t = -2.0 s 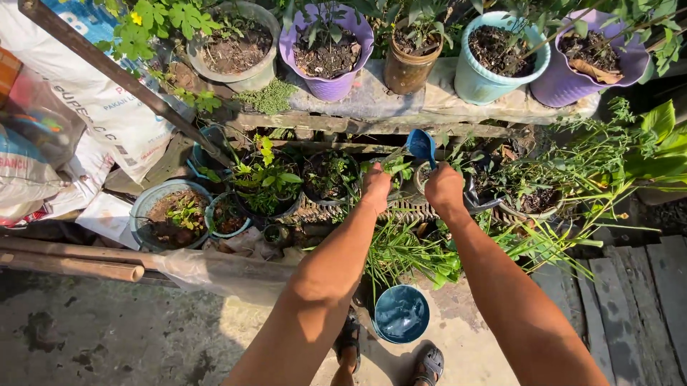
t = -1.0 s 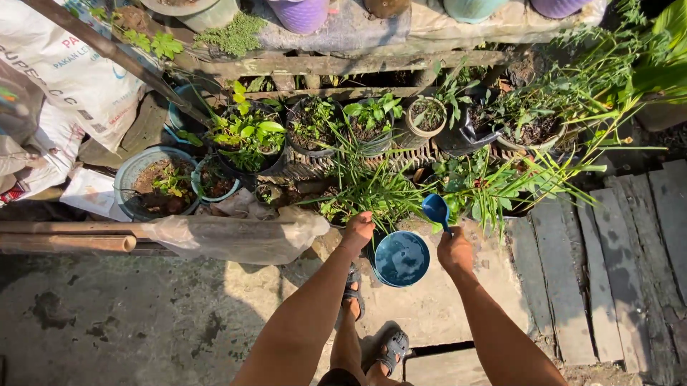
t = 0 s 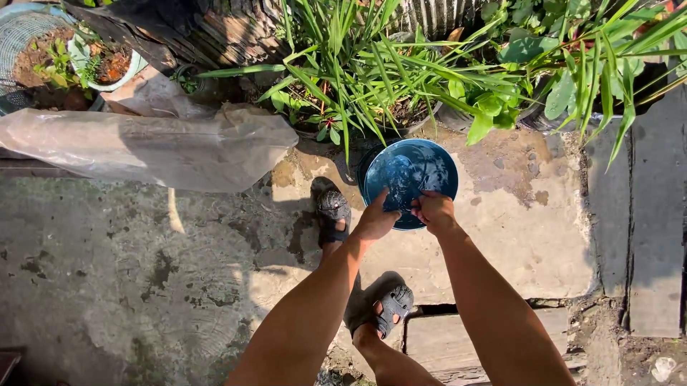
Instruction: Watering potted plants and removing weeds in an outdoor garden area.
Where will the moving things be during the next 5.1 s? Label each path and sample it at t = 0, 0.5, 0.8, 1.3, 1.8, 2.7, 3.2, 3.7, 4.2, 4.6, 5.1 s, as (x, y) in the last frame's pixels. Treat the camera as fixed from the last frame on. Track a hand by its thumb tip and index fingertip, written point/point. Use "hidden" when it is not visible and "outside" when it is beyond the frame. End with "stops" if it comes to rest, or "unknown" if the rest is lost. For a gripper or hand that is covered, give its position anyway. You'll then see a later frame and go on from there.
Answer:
blue plastic water scoop: (403, 180) (434, 174) (468, 81) outside outside (445, 155) (426, 173) (418, 178) (471, 88) outside outside
left hand: (400, 213)/(385, 188) (419, 176)/(406, 156) (438, 104)/(439, 79) outside outside (414, 133)/(415, 136) (402, 181)/(406, 184) (396, 188)/(386, 184) (420, 106)/(423, 103) outside outside
right hand: (421, 197)/(417, 192) (460, 197)/(454, 185) (518, 126)/(508, 131) outside outside (468, 171)/(470, 177) (426, 197)/(428, 191) (443, 201)/(439, 194) (528, 121)/(510, 138) outside outside

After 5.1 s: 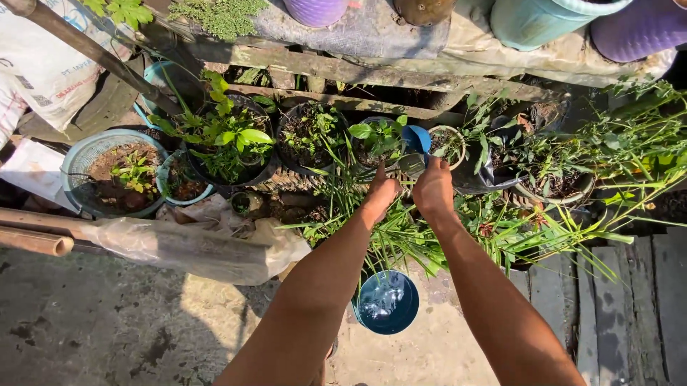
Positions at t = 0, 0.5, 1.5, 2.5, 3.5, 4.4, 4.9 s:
blue plastic water scoop: (418, 142) (426, 271) (392, 286) (432, 302) (496, 170) (378, 294) (375, 291)
left hand: (401, 187)/(382, 162) (403, 282)/(406, 274) (385, 290)/(387, 289) (407, 289)/(408, 284) (423, 252)/(421, 241) (369, 297)/(362, 291) (366, 298)/(366, 290)
right hand: (427, 174)/(430, 164) (438, 308)/(437, 299) (388, 297)/(393, 300) (439, 323)/(431, 325) (479, 207)/(497, 187) (376, 304)/(379, 299) (382, 310)/(379, 307)

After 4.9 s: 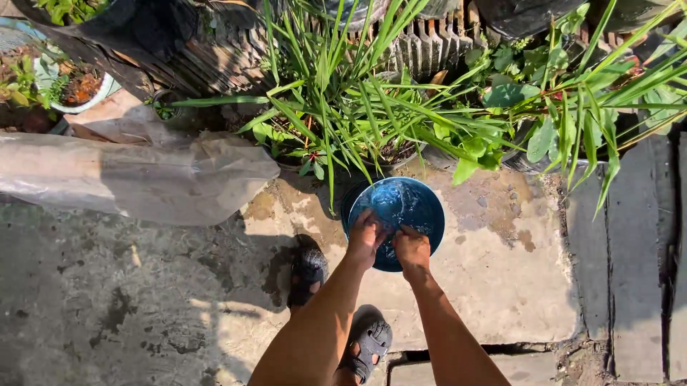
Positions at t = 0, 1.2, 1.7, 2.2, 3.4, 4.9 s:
blue plastic water scoop: (388, 206) outside outside (400, 228) (438, 203) (439, 182)
left hand: (375, 217)/(375, 208) outside outside (392, 250)/(392, 236) (426, 213)/(410, 185) (406, 232)/(397, 199)
right hand: (400, 231)/(395, 227) outside outside (413, 244)/(417, 246) (458, 234)/(449, 231) (442, 224)/(455, 209)

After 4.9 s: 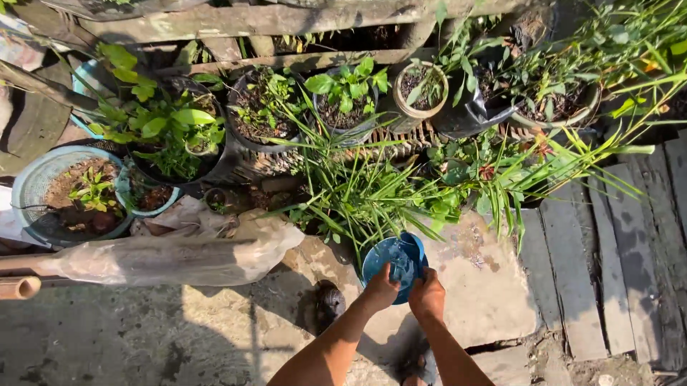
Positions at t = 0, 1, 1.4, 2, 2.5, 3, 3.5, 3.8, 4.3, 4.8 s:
blue plastic water scoop: (415, 252) (395, 260) (484, 208) (589, 54) (622, 71) (417, 272) (385, 260) (388, 258) (466, 225) (551, 93)
left hand: (400, 282)/(392, 261) (402, 276)/(386, 256) (490, 226)/(480, 204) (553, 112)/(511, 101) (541, 147)/(513, 125) (406, 289)/(387, 265) (382, 291)/(370, 265) (390, 280)/(373, 258) (459, 243)/(444, 218) (551, 126)/(522, 101)
right hand: (419, 277)/(426, 266) (407, 280)/(401, 275) (496, 239)/(488, 238) (594, 93)/(589, 88) (623, 124)/(633, 95) (433, 289)/(430, 279) (394, 270)/(394, 265) (404, 276)/(402, 270) (485, 254)/(476, 257) (570, 123)/(564, 122)

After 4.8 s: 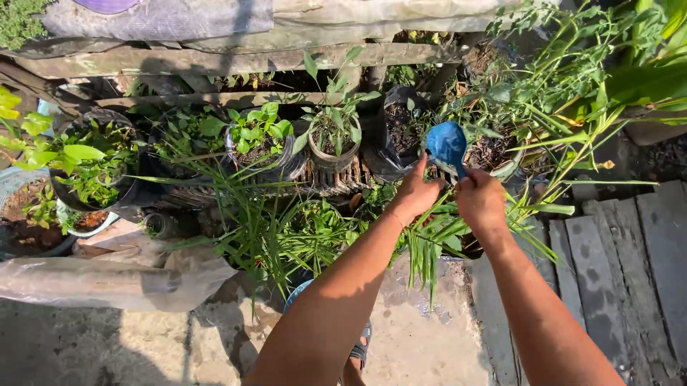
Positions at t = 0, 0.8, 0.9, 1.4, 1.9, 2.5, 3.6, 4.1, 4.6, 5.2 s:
blue plastic water scoop: (448, 146) (403, 232) (376, 271) (328, 302) (322, 307) (350, 301) (423, 281) (442, 279) (506, 189) (560, 129)
blue bucket with handle: (306, 300) (306, 300) (306, 300) (306, 300) (301, 317) (336, 329) (440, 288) (433, 286) stops
left hand: (444, 181)/(423, 152) (369, 281)/(370, 261) (346, 304)/(344, 285) (299, 322)/(286, 302) (272, 304)/(275, 303) (346, 318)/(344, 321) (421, 288)/(418, 286) (415, 302)/(411, 292) (481, 198)/(470, 186) (487, 163)/(478, 142)
right hand: (465, 179)/(464, 176) (414, 273)/(420, 250) (393, 304)/(396, 284) (334, 325)/(336, 311) (324, 316)/(327, 308) (346, 311)/(352, 307) (431, 297)/(430, 290) (460, 302)/(457, 294) (523, 220)/(514, 215) (537, 176)/(562, 151)

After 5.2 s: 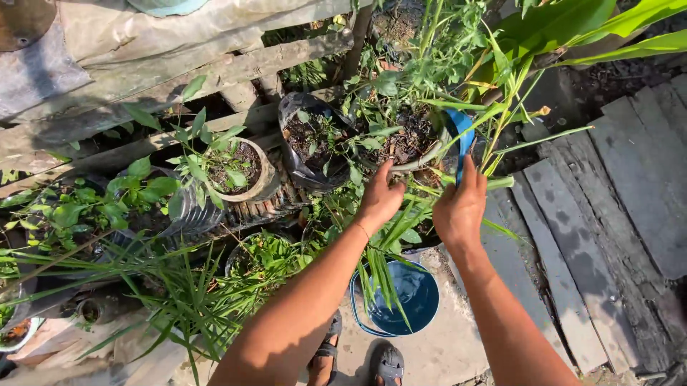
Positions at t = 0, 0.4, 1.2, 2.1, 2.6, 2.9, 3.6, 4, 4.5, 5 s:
blue plastic water scoop: (463, 132) (425, 297) (412, 280) (426, 127) (448, 147) (464, 157) (420, 284) (404, 280) (401, 279) (466, 187)
left hand: (403, 182)/(390, 158) (413, 323)/(419, 298) (424, 294)/(421, 269) (377, 135)/(374, 130) (358, 123)/(359, 129) (410, 153)/(403, 149) (436, 247)/(440, 236) (400, 306)/(397, 297) (408, 297)/(397, 278) (416, 156)/(419, 153)
right hand: (454, 188)/(470, 157) (427, 323)/(434, 310) (423, 305)/(419, 297) (443, 162)/(440, 155) (463, 188)/(464, 171) (476, 201)/(478, 186) (441, 298)/(439, 293) (396, 299)/(401, 295) (414, 302)/(412, 304) (484, 225)/(471, 226)

